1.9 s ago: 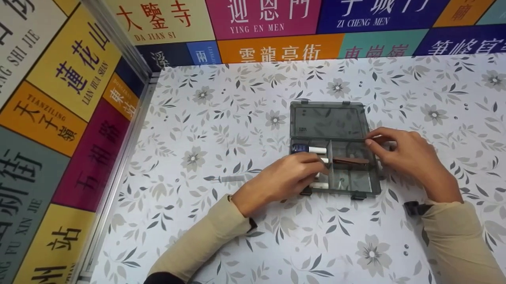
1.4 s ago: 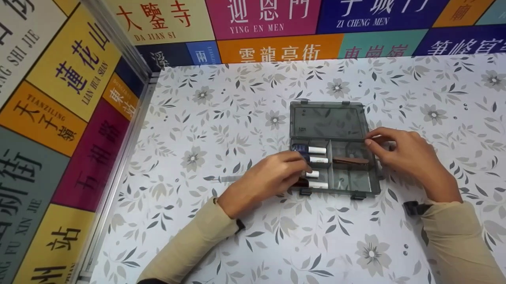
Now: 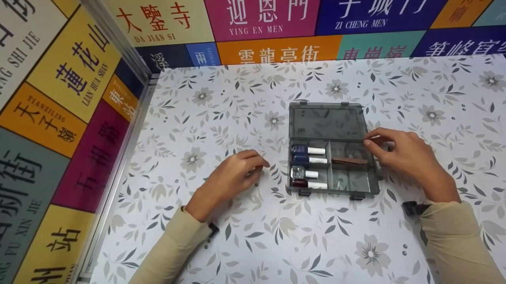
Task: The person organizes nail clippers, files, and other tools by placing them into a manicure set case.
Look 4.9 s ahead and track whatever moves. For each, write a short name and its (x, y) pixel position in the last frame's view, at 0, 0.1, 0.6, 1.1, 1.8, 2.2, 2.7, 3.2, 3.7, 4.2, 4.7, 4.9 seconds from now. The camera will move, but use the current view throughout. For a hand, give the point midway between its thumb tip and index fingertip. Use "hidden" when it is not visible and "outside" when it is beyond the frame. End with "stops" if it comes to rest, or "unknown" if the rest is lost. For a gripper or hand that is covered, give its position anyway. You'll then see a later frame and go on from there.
small silver metal manicure tool: hidden hidden hidden hidden (228, 178) (234, 179) (234, 177) (243, 173) (253, 168) (262, 168) (272, 167) (274, 167)
left hand: (270, 165) (267, 165) (256, 171) (247, 173) (243, 176) (244, 176) (247, 175) (255, 170) (263, 166) (273, 164) (283, 164) (284, 164)

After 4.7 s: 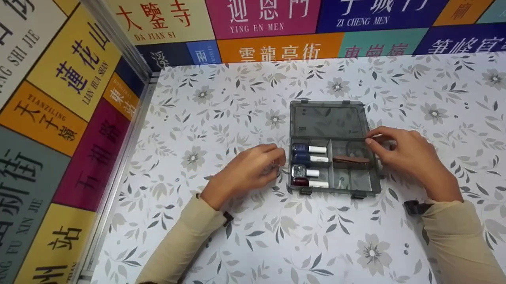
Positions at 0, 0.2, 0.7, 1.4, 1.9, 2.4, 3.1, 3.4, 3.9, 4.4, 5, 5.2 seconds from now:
left hand: (283, 163) (285, 163) (292, 162) (307, 162) (319, 165) (338, 167) (353, 167) (353, 167) (356, 170) (357, 170) (352, 167) (352, 170)

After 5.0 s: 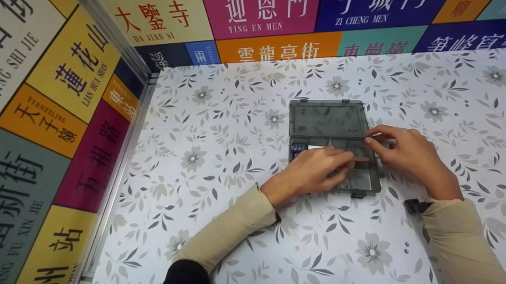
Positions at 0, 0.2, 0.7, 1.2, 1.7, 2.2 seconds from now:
left hand: (351, 166) (352, 169) (352, 169) (336, 155) (320, 145) (302, 131)

